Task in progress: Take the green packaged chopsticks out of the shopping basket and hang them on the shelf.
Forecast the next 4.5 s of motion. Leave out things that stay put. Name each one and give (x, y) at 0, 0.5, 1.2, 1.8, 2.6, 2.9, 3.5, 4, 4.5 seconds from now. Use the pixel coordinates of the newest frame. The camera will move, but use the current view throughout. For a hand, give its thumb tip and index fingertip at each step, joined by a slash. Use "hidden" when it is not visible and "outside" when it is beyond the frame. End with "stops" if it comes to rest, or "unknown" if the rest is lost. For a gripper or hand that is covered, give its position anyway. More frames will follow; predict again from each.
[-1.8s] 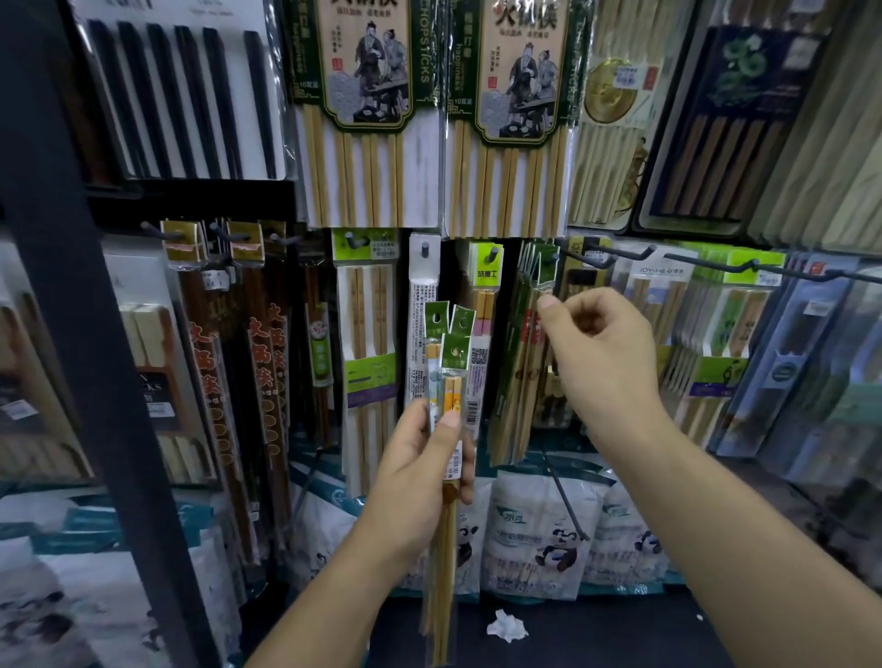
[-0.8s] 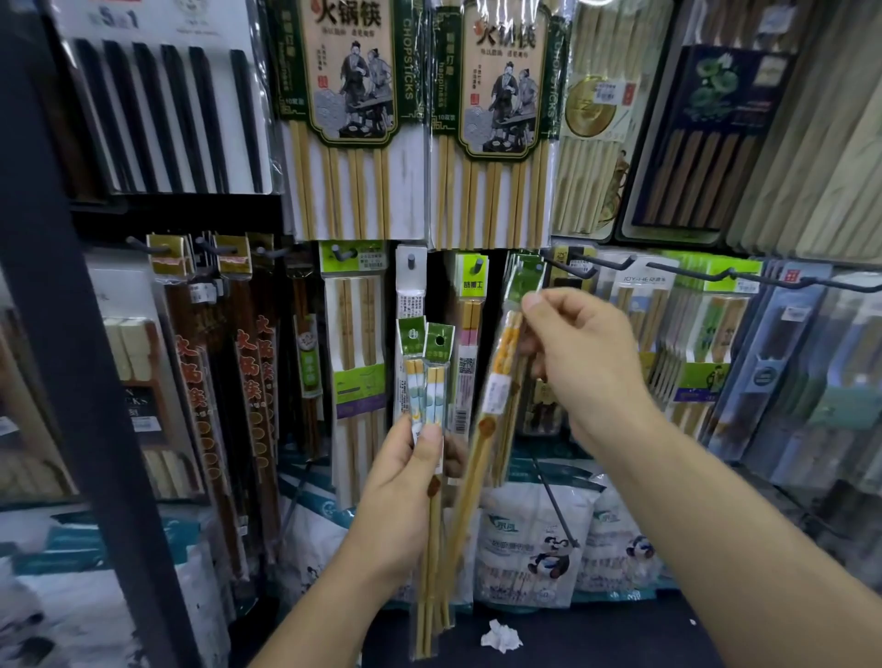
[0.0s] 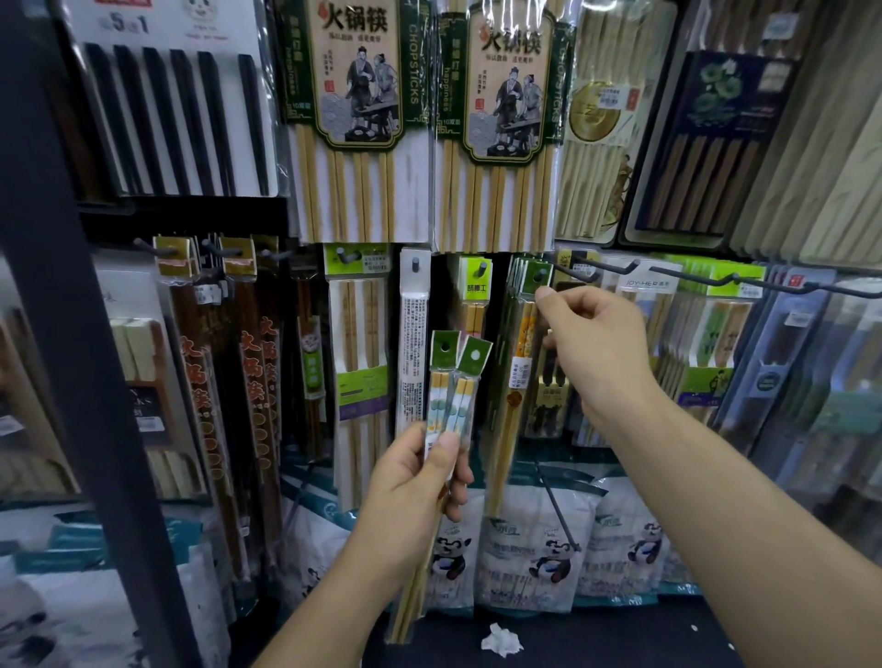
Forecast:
chopstick pack with orange pattern: (514, 397) (523, 345) hidden hidden hidden hidden hidden hidden hidden
chopstick pack with blue pattern: (441, 482) (449, 491) (512, 405) (530, 401) hidden hidden hidden hidden hidden
chopstick pack with blue pattern: (427, 482) (436, 484) (431, 482) (442, 484) (514, 413) (527, 404) (528, 404) (518, 397) (523, 385)
left hand: (455, 436)/(464, 458) (460, 438)/(471, 457) (440, 436)/(467, 455) (455, 440)/(482, 457) (512, 420)/(534, 406) (523, 414)/(536, 406) (524, 412)/(535, 402) (519, 406)/(511, 395) (542, 327)/(501, 309)
right hand: (545, 285)/(536, 312) (479, 361)/(475, 386) (548, 274)/(530, 301) (551, 278)/(548, 320) (555, 278)/(543, 307) (556, 264)/(550, 307) (559, 259)/(557, 311) (549, 296)/(542, 313) (543, 343)/(534, 311)

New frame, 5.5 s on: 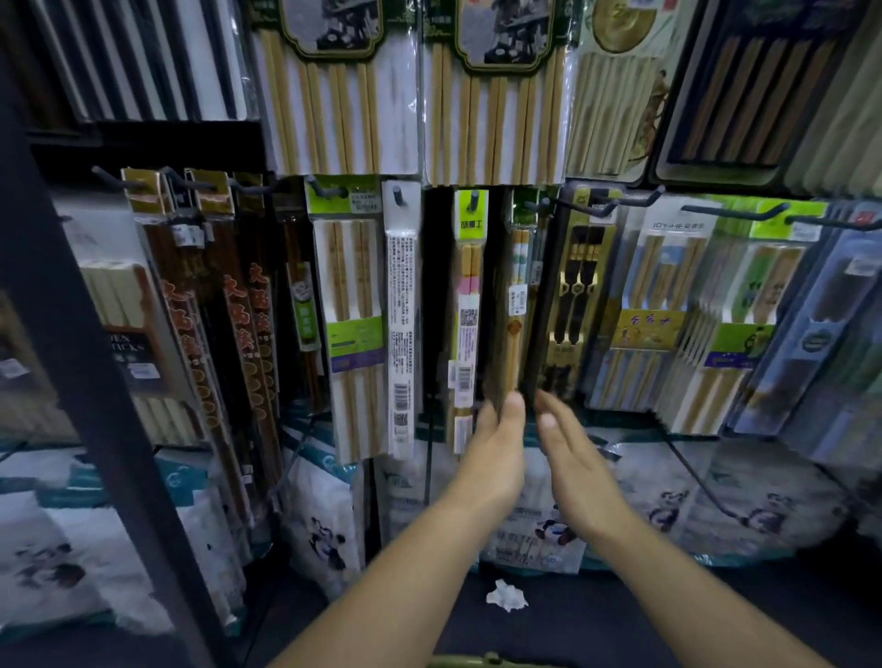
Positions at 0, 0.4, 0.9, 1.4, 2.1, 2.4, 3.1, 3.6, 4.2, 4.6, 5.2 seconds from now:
left hand: (512, 388)/(491, 386) (361, 632)/(353, 645) outside outside outside outside outside outside outside outside outside
right hand: (544, 412)/(536, 386) outside outside outside outside outside outside outside outside outside outside

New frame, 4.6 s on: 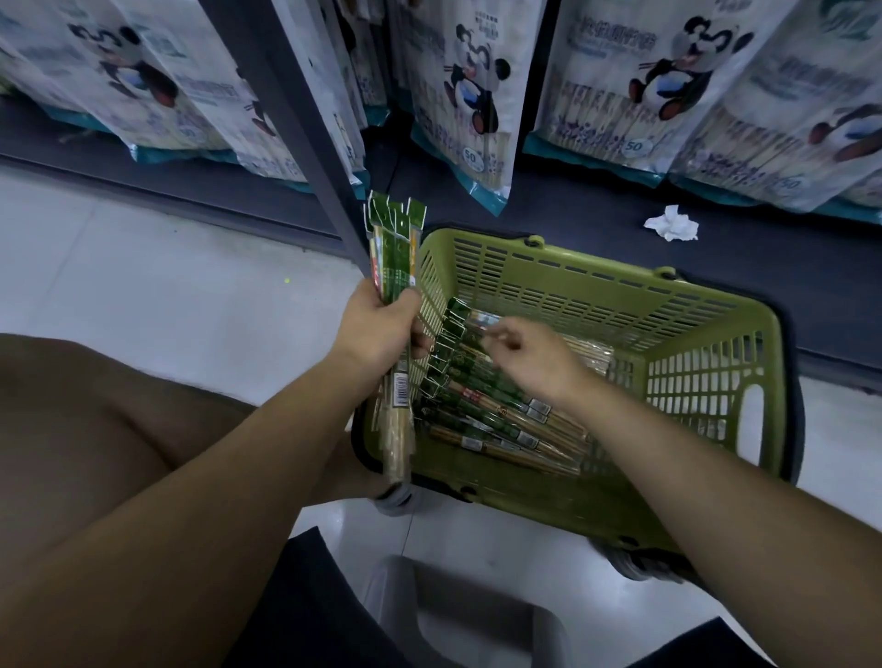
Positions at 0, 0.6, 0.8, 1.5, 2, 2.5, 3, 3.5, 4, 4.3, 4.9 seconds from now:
bunch of green chopstick packs: (395, 344) (395, 336) (395, 335) (433, 337) (393, 341) (397, 337) (400, 338) (492, 330) (636, 150) hidden hidden
green chopstick pack with barcode: hidden hidden hidden hidden hidden hidden hidden (547, 317) (736, 132) hidden hidden
chopstick pack with red label: hidden hidden hidden hidden hidden hidden hidden (520, 332) (676, 168) outside hidden
left hand: (411, 293)/(410, 297) (415, 296)/(408, 299) (414, 292)/(408, 297) (439, 288)/(450, 281) (418, 289)/(409, 290) (431, 288)/(418, 296) (432, 289)/(419, 295) (537, 289)/(515, 278) (783, 91)/(684, 75) unknown
right hand: (481, 338)/(479, 334) (516, 406)/(519, 372) (519, 402)/(517, 379) (436, 328)/(441, 340) (480, 348)/(475, 351) (499, 425)/(502, 392) (508, 409)/(509, 398) (504, 319)/(505, 288) (876, 8)/(797, 56) unknown

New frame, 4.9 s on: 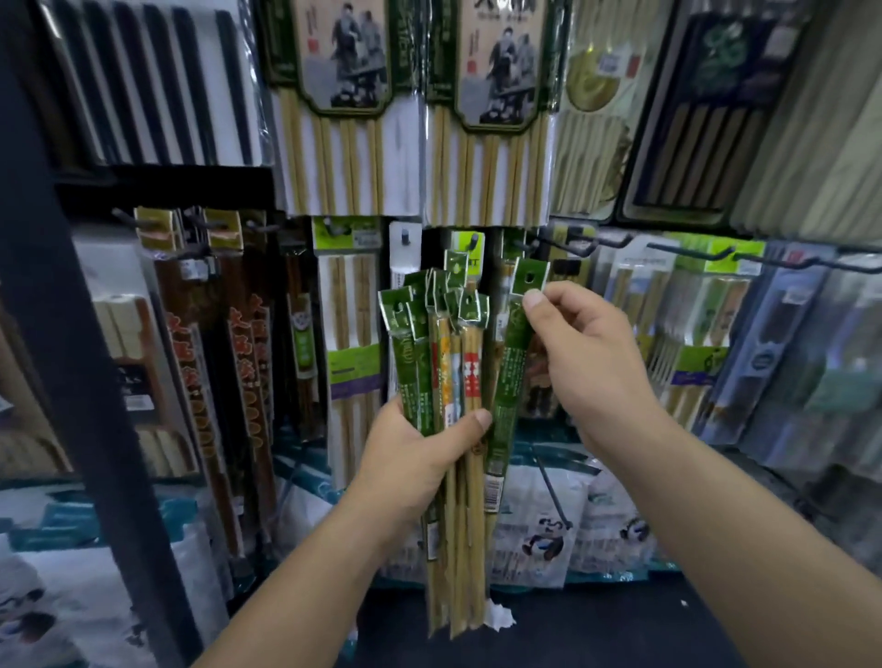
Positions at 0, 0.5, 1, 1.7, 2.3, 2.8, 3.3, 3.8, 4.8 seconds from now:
bunch of green chopstick packs: (444, 455) (447, 440) (443, 443) (437, 447) (433, 445) (426, 450) stops
green chopstick pack with barcode: (502, 420) (533, 387) (532, 387) (528, 385) (508, 354) (496, 350) stops
chopstick pack with blue pattern: hidden hidden hidden hidden hidden (467, 447) (527, 389) (522, 387) (518, 363)
chopstick pack with red label: (474, 455) (472, 447) (468, 450) (463, 450) (459, 453) (450, 453) (446, 455) (448, 456) (453, 458)
chopstick pack with orange pattern: (448, 455) (448, 444) (443, 445) (438, 447) (434, 445) (428, 450) stops
left hand: (487, 415)/(468, 397) (482, 413)/(477, 403) (474, 412)/(479, 394) (474, 411)/(475, 393) (465, 410)/(458, 393) (463, 410)/(459, 380) (450, 419)/(450, 410) (451, 418)/(448, 410) (459, 420)/(449, 405)
right hand: (532, 290)/(522, 325) (542, 250)/(538, 294) (543, 251)/(542, 290) (542, 256)/(544, 295) (536, 265)/(530, 293) (473, 321)/(464, 347) (534, 249)/(521, 283) (535, 253)/(527, 291) (530, 250)/(514, 275)

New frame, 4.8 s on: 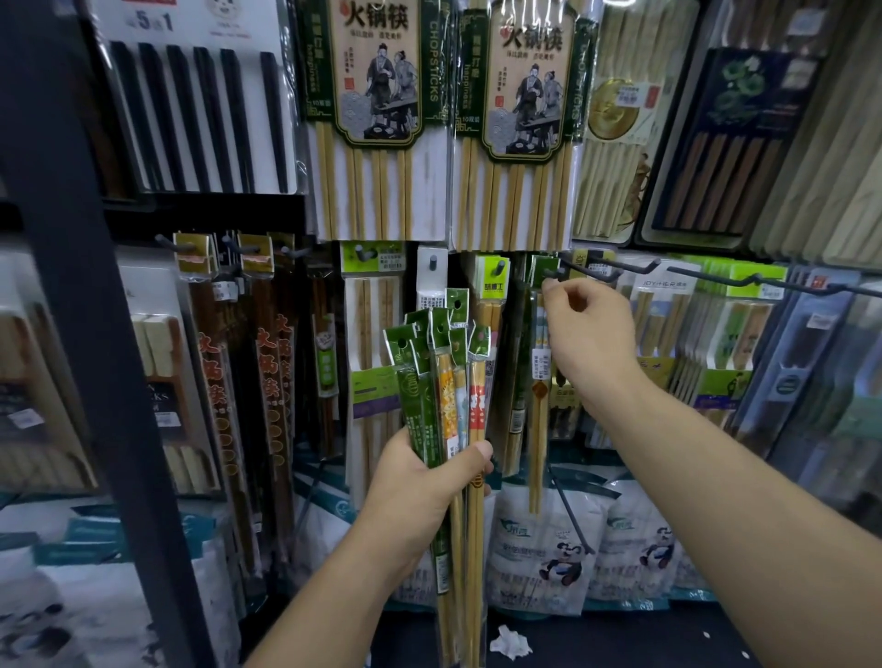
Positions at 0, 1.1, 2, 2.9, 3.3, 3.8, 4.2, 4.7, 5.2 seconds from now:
chopstick pack with blue pattern: (540, 386) (523, 376) hidden hidden hidden hidden hidden hidden hidden
chopstick pack with red label: (477, 482) (538, 405) (533, 378) (527, 382) (527, 382) (527, 382) (527, 382) hidden hidden
chopstick pack with orange pattern: hidden hidden hidden (495, 442) (543, 413) (549, 411) (551, 412) (535, 382) (535, 365)
right hand: (553, 275)/(537, 299) (566, 277)/(550, 303) (553, 280)/(553, 317) (513, 327)/(507, 347) (561, 281)/(547, 312) (562, 279)/(556, 312) (562, 286)/(559, 309) (562, 282)/(565, 303) (491, 348)/(482, 378)

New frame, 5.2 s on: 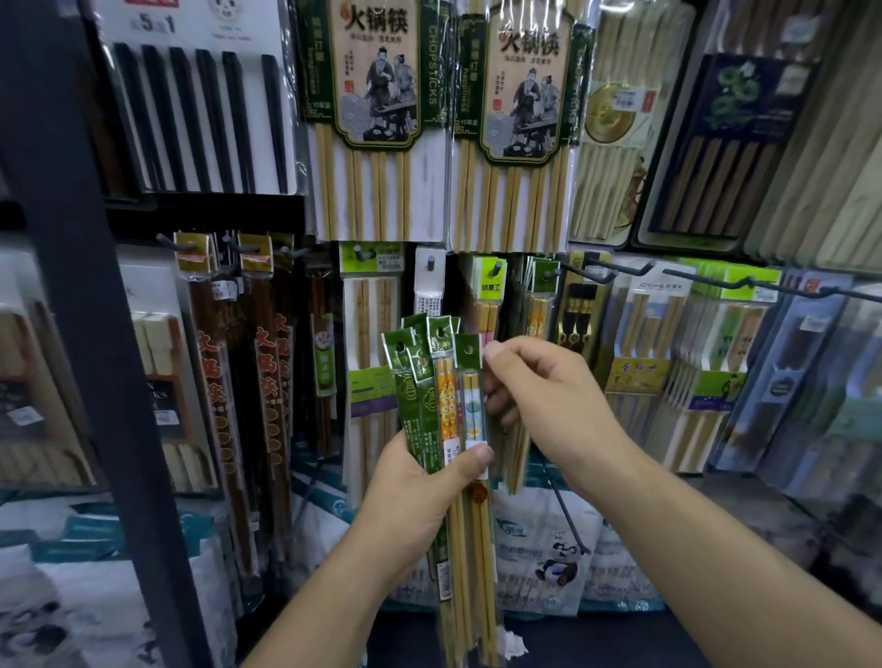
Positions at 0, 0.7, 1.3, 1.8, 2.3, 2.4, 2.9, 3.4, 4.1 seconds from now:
bunch of green chopstick packs: (449, 485) (440, 479) (438, 481) (441, 481) (439, 482) (433, 477) stops
chopstick pack with blue pattern: (478, 489) (532, 404) (530, 405) (523, 381) (526, 375) (526, 375) (526, 375) hidden hidden
chopstick pack with red label: hidden (461, 470) (462, 471) (469, 474) (478, 468) (501, 436) (548, 407) (534, 392) (529, 382)
chopstick pack with orange pattern: (453, 479) (448, 477) (448, 478) (451, 476) (455, 476) (448, 470) (450, 465) (448, 476) (483, 452)
left hand: (494, 443)/(479, 418) (472, 444)/(477, 432) (475, 446)/(473, 430) (481, 448)/(474, 435) (482, 445)/(478, 427) (472, 442)/(470, 430) (464, 418)/(467, 447) (456, 421)/(460, 421) (458, 427)/(460, 417)
right hand: (488, 348)/(478, 378) (565, 278)/(556, 298) (559, 282)/(551, 305) (531, 310)/(523, 333) (484, 344)/(476, 362) (520, 312)/(505, 331) (561, 278)/(545, 308) (558, 290)/(557, 327) (515, 320)/(506, 338)

